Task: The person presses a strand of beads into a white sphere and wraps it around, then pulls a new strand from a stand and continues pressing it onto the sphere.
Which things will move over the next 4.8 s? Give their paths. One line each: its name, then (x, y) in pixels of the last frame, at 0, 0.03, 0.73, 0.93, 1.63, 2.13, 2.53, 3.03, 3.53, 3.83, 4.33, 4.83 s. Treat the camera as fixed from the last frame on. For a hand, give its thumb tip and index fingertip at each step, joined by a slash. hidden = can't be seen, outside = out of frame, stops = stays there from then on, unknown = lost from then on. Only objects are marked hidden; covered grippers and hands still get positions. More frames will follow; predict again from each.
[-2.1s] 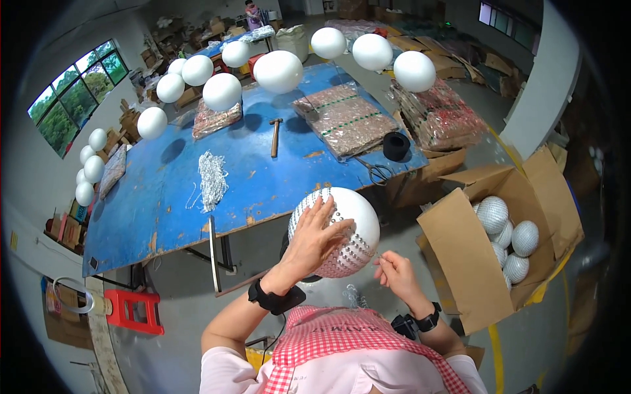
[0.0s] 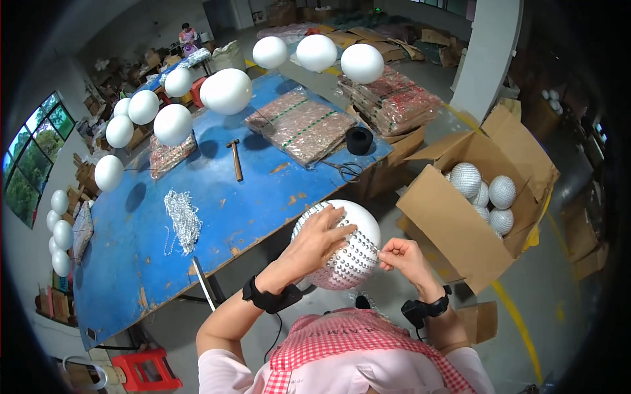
large white foam sphere with silver bead rows: (336, 244) (337, 244) (343, 240) (344, 239) (346, 239) (348, 241) (346, 243) (348, 245) (356, 242) (350, 242) stops
silver bead strand: (377, 251) (377, 251) (376, 257) (377, 256) (372, 246) (383, 250) (390, 256) (381, 259) (378, 256) stops
left hand: (346, 248)/(353, 225) (346, 249)/(354, 228) (352, 254)/(359, 231) (351, 259)/(365, 240) (349, 257)/(366, 242) (358, 260)/(369, 240) (353, 258)/(368, 242) (349, 257)/(367, 243) (361, 266)/(377, 235) (348, 266)/(370, 246) (363, 266)/(374, 238) (349, 262)/(369, 246)
right hand: (381, 253)/(381, 257) (381, 253)/(381, 257) (381, 257)/(380, 257) (381, 255)/(381, 257) (384, 256)/(377, 242) (392, 258)/(384, 245) (400, 266)/(397, 269) (389, 266)/(390, 274) (380, 258)/(383, 263) (385, 265)/(386, 268) (376, 262)/(378, 264) (379, 261)/(382, 263)

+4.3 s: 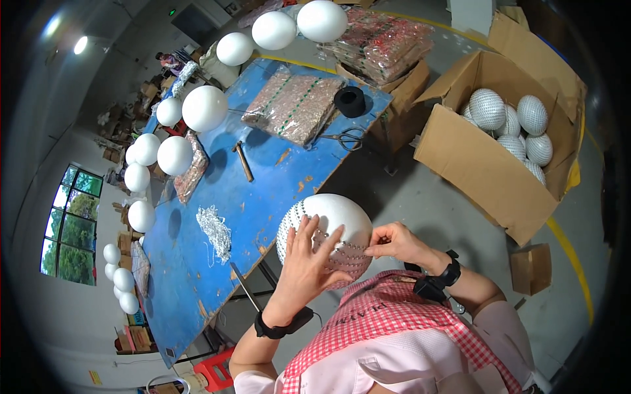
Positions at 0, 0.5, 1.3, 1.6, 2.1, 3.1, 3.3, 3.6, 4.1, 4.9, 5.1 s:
large white foam sphere with silver bead rows: (324, 240) (323, 240) (317, 247) (315, 248) (315, 252) (310, 250) stops
silver bead strand: (363, 249) (365, 249) (360, 253) (349, 252) (342, 250) (360, 237) (361, 248) (347, 246) (347, 253) (347, 244) (338, 244)
left hand: (342, 266)/(346, 234) (328, 262)/(344, 244) (335, 269)/(348, 249) (326, 265)/(338, 246) (318, 265)/(334, 245) (329, 263)/(326, 238) (324, 262)/(325, 238) (312, 258)/(319, 236) (309, 259)/(321, 235) (317, 260)/(324, 236) (320, 260)/(319, 235)
right hand: (367, 253)/(372, 253) (369, 251)/(375, 251) (363, 262)/(367, 257) (365, 260)/(352, 251) (361, 259)/(343, 252) (372, 243)/(366, 235) (367, 252)/(363, 246) (361, 251)/(349, 243) (353, 258)/(353, 256) (348, 250)/(348, 240) (349, 252)/(343, 241)

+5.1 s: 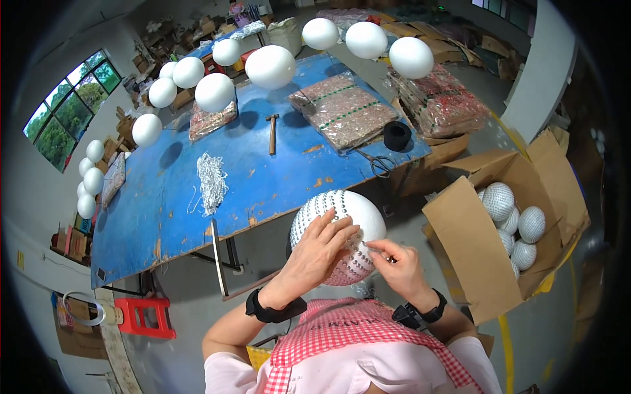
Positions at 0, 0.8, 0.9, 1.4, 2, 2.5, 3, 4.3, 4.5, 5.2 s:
silver bead strand: (365, 245) (366, 245) (366, 246) (368, 251) (368, 248) (369, 254) (377, 261) (377, 260) (377, 258) (374, 249)
left hand: (343, 252)/(360, 230) (348, 260)/(363, 240) (347, 261)/(364, 244) (342, 257)/(364, 241) (339, 260)/(366, 243) (349, 266)/(369, 251) (344, 262)/(363, 242) (344, 264)/(360, 238) (343, 263)/(363, 244) (344, 251)/(361, 230)
right hand: (371, 256)/(370, 245) (378, 260)/(370, 247) (378, 261)/(370, 249) (378, 261)/(374, 252) (378, 259)/(373, 252) (373, 256)/(377, 261) (381, 267)/(381, 266) (385, 265)/(386, 270) (384, 264)/(385, 270) (379, 251)/(383, 255)

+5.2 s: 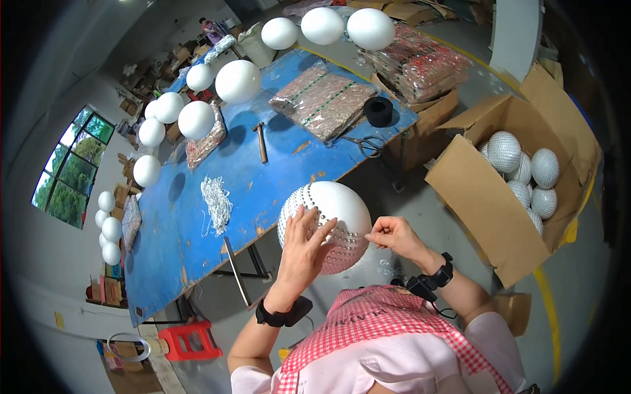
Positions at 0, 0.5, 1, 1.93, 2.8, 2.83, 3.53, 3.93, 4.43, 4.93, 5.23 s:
left hand: (327, 245)/(335, 222) (329, 244)/(337, 219) (337, 249)/(350, 229) (340, 252)/(349, 230) (339, 252)/(344, 229) (339, 252)/(343, 229) (342, 253)/(350, 229) (332, 253)/(345, 227) (338, 251)/(350, 226) (342, 248)/(349, 224) (337, 249)/(353, 227)
right hand: (368, 238)/(374, 241) (370, 238)/(372, 234) (363, 238)/(362, 229) (362, 233)/(365, 229) (359, 236)/(362, 229) (358, 235)/(361, 228) (360, 230)/(365, 233) (363, 231)/(368, 234) (361, 233)/(366, 239) (371, 231)/(374, 233) (372, 241)/(375, 244)

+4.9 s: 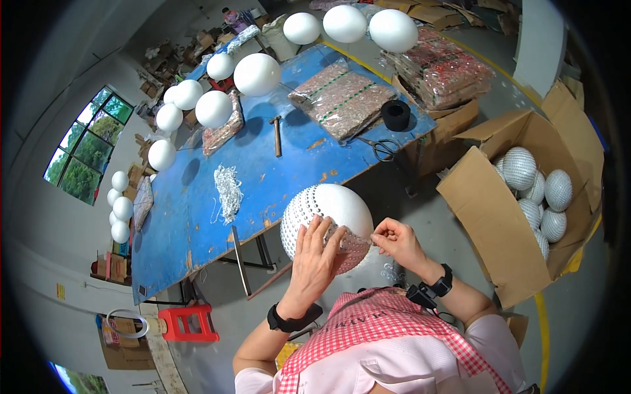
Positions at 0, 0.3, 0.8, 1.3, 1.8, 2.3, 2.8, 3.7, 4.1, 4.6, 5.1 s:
silver bead strand: (369, 240) (367, 245) (367, 240) (368, 241) (365, 241) (373, 239) (368, 243) (370, 246) (375, 245) (374, 249) (375, 252)
left hand: (340, 252)/(349, 230) (335, 253)/(353, 233) (341, 255)/(348, 230) (335, 250)/(336, 223) (342, 256)/(352, 231) (340, 257)/(353, 233) (341, 255)/(351, 230) (337, 251)/(342, 230) (346, 258)/(337, 229) stops
right hand: (371, 238)/(375, 240) (371, 249)/(374, 251) (373, 242)/(373, 250) (374, 242)/(377, 248) (371, 242)/(372, 239) (375, 239)/(379, 242) (372, 247)/(374, 251) (374, 251)/(376, 255) (379, 242)/(379, 249) (378, 255)/(379, 255) (380, 257)/(382, 261)

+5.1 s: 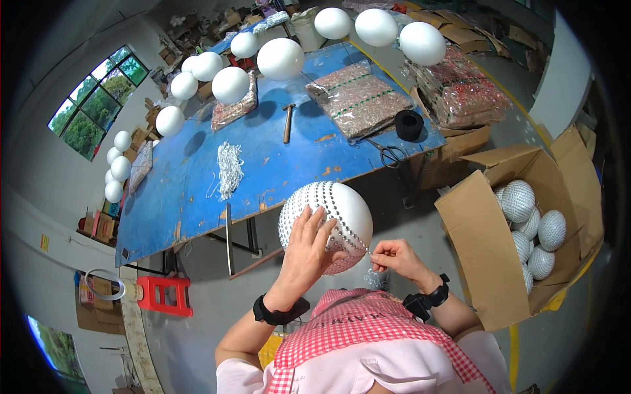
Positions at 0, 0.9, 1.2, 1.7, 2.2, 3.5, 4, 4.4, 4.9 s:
silver bead strand: (368, 251) (365, 247) (364, 247) (360, 247) (363, 253) (360, 249) (355, 246) (363, 242) (366, 245)
left hand: (335, 250)/(335, 223) (340, 257)/(330, 222) (337, 257)/(326, 221) (330, 251)/(316, 218) (335, 248)/(344, 224) (325, 255)/(349, 239) unknown
right hand: (372, 257)/(373, 262) (368, 249)/(369, 255) (367, 250)/(370, 256) (364, 247)/(368, 253) (366, 258)/(366, 262) (360, 253)/(363, 247) (357, 252)/(362, 248) (366, 241)/(370, 245) (370, 252)/(374, 247)

